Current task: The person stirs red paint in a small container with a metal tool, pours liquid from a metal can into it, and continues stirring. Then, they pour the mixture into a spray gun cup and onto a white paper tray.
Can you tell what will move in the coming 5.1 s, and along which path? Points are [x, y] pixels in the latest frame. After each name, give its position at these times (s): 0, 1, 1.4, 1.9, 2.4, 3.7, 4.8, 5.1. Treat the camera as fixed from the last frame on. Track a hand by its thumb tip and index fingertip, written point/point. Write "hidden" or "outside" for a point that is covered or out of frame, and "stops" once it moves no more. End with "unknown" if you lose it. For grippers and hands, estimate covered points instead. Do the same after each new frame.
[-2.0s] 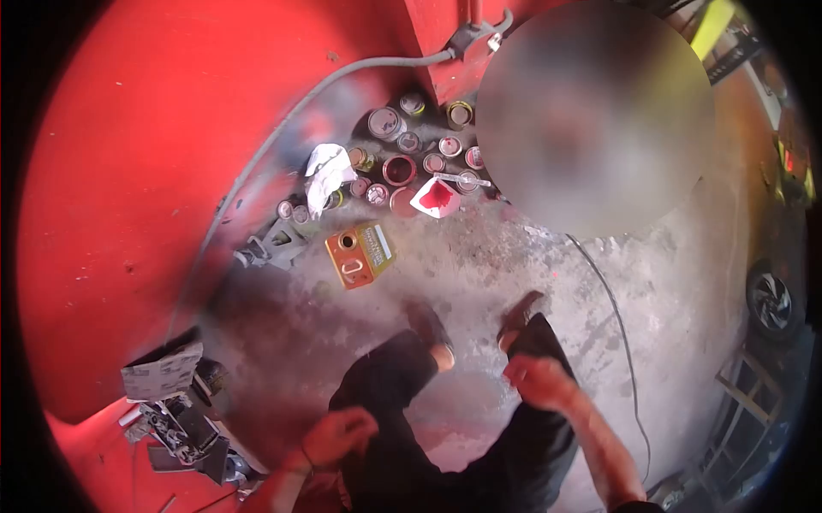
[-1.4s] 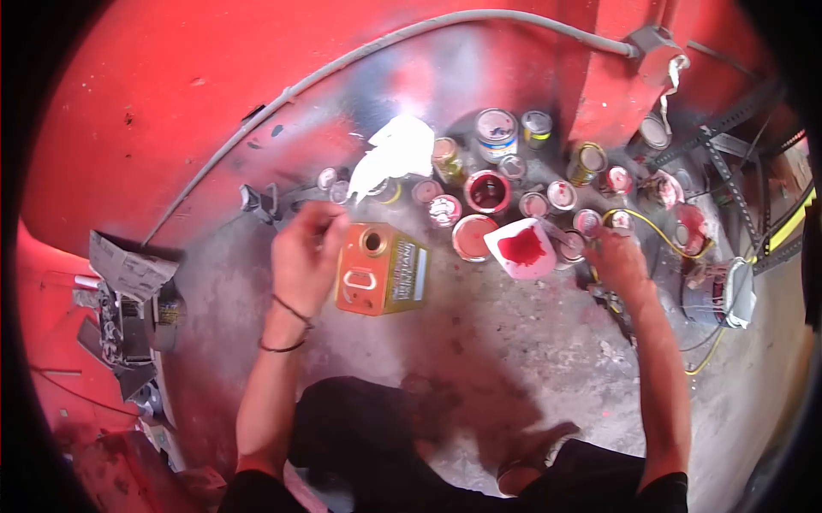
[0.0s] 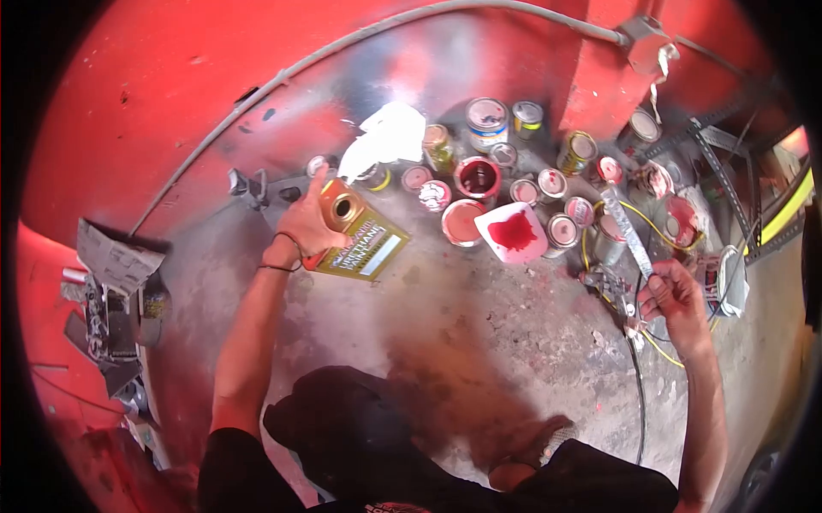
flat metal stirring stick: [629, 239] [614, 267] [606, 268] [603, 275] [561, 311] [550, 287] [495, 266] [500, 283]
white paper strainer stained red: [511, 233] [512, 229] [475, 160] [478, 173] stops
small round tin of red paint: [464, 224] [464, 224] [464, 224] [464, 224] [464, 224] [464, 224] [464, 253] [490, 293]
round red-stained tin lid: [464, 222] [464, 222] [464, 222] [464, 222] [476, 221] [450, 301] hidden hidden
left hand: [344, 242]/[320, 164] [495, 207]/[492, 205] [456, 154]/[453, 153] [459, 177]/[446, 167] [480, 239]/[473, 200] [443, 282]/[444, 281] [470, 279]/[455, 220] [493, 317]/[491, 259]
right hand: [652, 277]/[647, 273] [621, 306]/[617, 303] [614, 306]/[612, 302] [613, 314]/[607, 310] [583, 342]/[577, 340] [580, 304]/[577, 301] [523, 289]/[516, 268] [518, 302]/[509, 291]

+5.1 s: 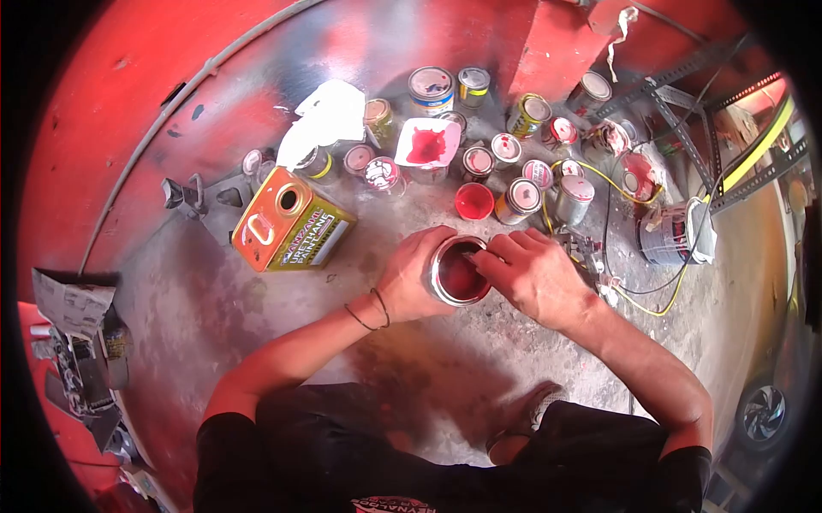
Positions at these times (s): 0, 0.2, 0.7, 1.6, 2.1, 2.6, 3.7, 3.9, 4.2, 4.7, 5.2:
flat metal stirring stick: [473, 259] [477, 283] [480, 284] [477, 282] [468, 267] [470, 274] [500, 279] [500, 260] [492, 261] [493, 255] [473, 269]
small round tin of red paint: [461, 271] [468, 282] [468, 289] [460, 280] [456, 273] [454, 272] [435, 250] [449, 256] [466, 254] [451, 259] [457, 261]
left hand: [468, 296]/[458, 234] [469, 308]/[467, 251] [472, 311]/[468, 259] [465, 301]/[460, 252] [464, 298]/[453, 242] [463, 296]/[449, 240] [440, 286]/[430, 223] [452, 288]/[440, 224] [467, 285]/[454, 218] [453, 286]/[442, 226] [462, 286]/[449, 226]
right hand: [495, 277]/[484, 266] [497, 291]/[491, 283] [499, 297]/[492, 287] [486, 284]/[483, 275] [480, 280]/[478, 275] [476, 281]/[474, 276] [539, 307]/[523, 290] [535, 282]/[524, 265] [542, 267]/[524, 270] [519, 270]/[516, 261] [489, 267]/[488, 262]

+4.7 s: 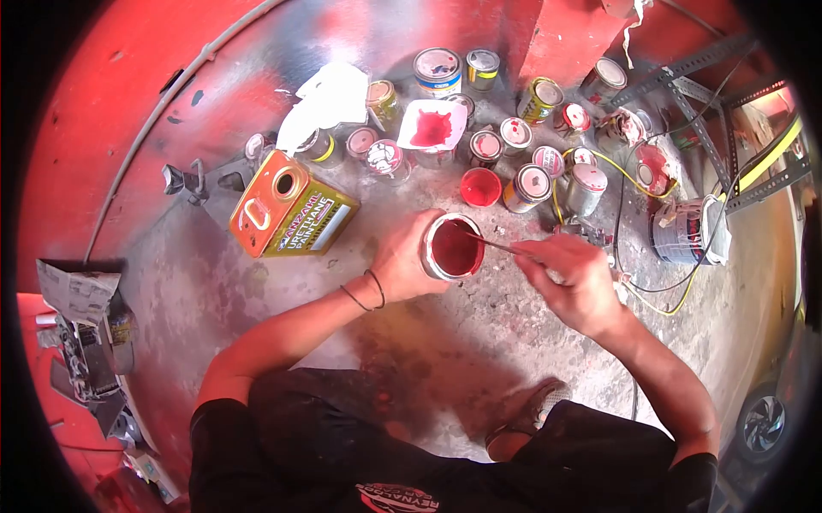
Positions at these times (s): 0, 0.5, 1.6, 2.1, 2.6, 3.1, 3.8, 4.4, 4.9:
flat metal stirring stick: [496, 245] [475, 259] [527, 175] [535, 178] [539, 182] stops
small round tin of red paint: [453, 248] [460, 250] [456, 184] [457, 182] [461, 180] stops
left hand: [454, 276]/[444, 213] [464, 276]/[451, 212] [454, 216]/[437, 148] [455, 216]/[441, 144] [458, 214]/[447, 142] [457, 214]/[448, 143] [457, 215]/[453, 144] stops
right hand: [524, 263]/[521, 252] [493, 258]/[491, 252] [553, 180]/[548, 174] [556, 186]/[550, 181] [559, 191]/[552, 183] [562, 192]/[555, 185] [563, 192]/[557, 185] [561, 194]/[555, 185] [554, 197]/[551, 188]

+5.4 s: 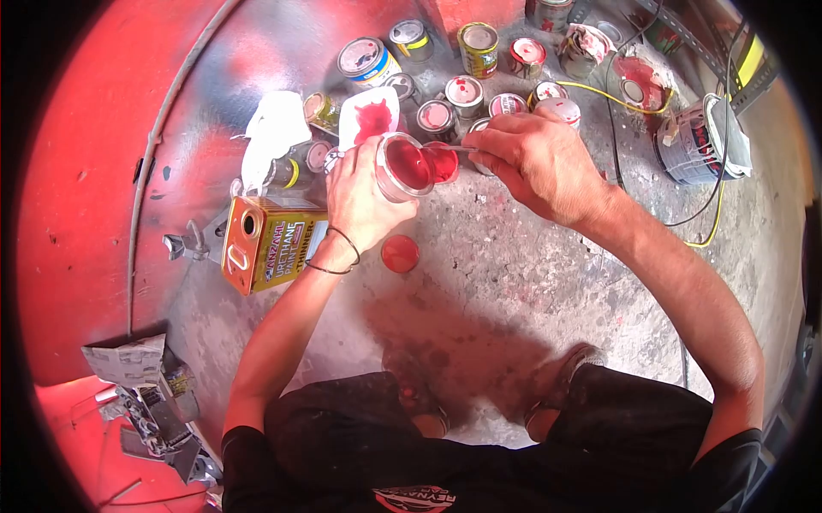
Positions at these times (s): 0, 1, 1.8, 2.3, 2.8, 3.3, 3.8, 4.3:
flat metal stirring stick: [455, 149] [451, 165] [445, 173] [445, 175] [432, 165] [424, 150] [422, 159] [427, 159]
small round tin of red paint: [403, 168] [398, 170] [403, 166] [390, 163] [374, 172] [374, 194] stops
left hand: [409, 200]/[378, 137] [410, 202]/[376, 143] [412, 202]/[381, 139] [409, 194]/[367, 140] [404, 200]/[357, 154] [399, 215]/[364, 177] [400, 232]/[363, 191] [405, 273]/[406, 228]
right hand: [491, 159]/[482, 152] [501, 188]/[472, 168] [498, 209]/[469, 187] [505, 194]/[469, 177] [472, 170]/[451, 162] [423, 148]/[433, 142] [422, 154]/[437, 151] [428, 154]/[443, 150]

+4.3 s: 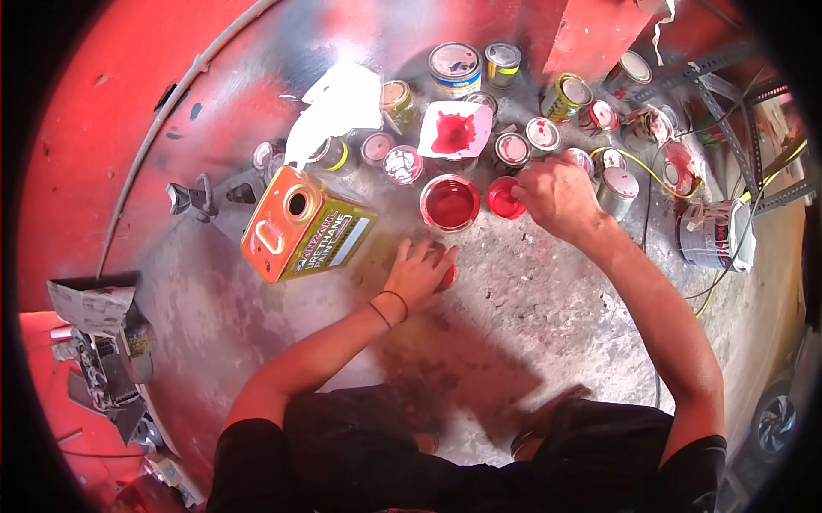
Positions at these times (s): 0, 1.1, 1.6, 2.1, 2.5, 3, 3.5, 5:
orange and gold rectangular thinner can: [306, 227] [306, 227] [306, 227] [312, 229] [338, 260] [323, 284] [312, 281] [309, 293]
flat metal stirring stick: [514, 195] hidden [511, 197] [522, 259] [503, 261] [463, 265] [465, 260] [475, 240]
round red-stained tin lid: [441, 273] [449, 201] stops
small plastic mixing cup with red paint: [506, 199] [510, 198] [511, 209] [514, 263] [488, 255] [454, 258] stops
left hand: [438, 293]/[455, 250] [445, 229]/[432, 203] [310, 291]/[264, 273] [319, 270]/[270, 245] [337, 337]/[266, 265] [342, 345]/[285, 283] [347, 342]/[313, 268] [347, 342]/[319, 271]
right hand: [517, 191]/[530, 191] [513, 181]/[518, 176] [516, 193]/[520, 187] [531, 251]/[539, 244] [510, 250]/[517, 247] [472, 251]/[494, 246] [473, 247]/[491, 240] [479, 249]/[468, 238]

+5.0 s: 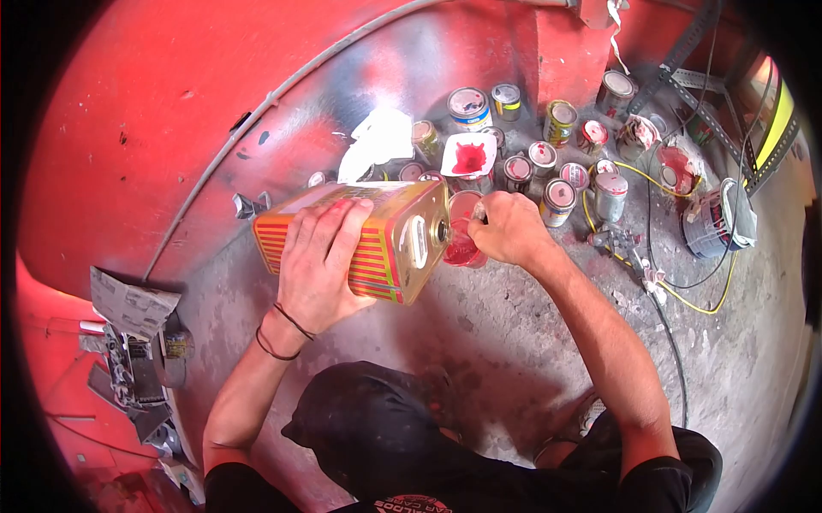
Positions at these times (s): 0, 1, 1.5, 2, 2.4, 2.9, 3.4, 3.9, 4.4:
orange and gold rectangular thinner can: [356, 240] [357, 219] [366, 223] stops
flat metal stirring stick: [478, 221] [481, 232] [506, 224] [541, 213] [641, 222] [614, 244] [598, 227] [596, 242] [599, 246]
small plastic mixing cup with red paint: [465, 241] [462, 244] [488, 234] [521, 240] [607, 250] [600, 256] [591, 257] stops
left hand: [379, 280]/[366, 200] [362, 246]/[327, 220] [376, 276]/[355, 254] [471, 199]/[494, 231] [570, 222]/[603, 222] [565, 230]/[582, 231] [554, 226]/[577, 225] [555, 242]/[575, 241] [553, 242]/[571, 240]
right hand: [480, 225]/[473, 221] [477, 229]/[480, 228] [500, 214]/[501, 218] [538, 213]/[535, 217] [630, 227]/[633, 218] [620, 250]/[621, 239] [615, 241]/[611, 227] [612, 252]/[609, 241] [606, 250]/[607, 245]

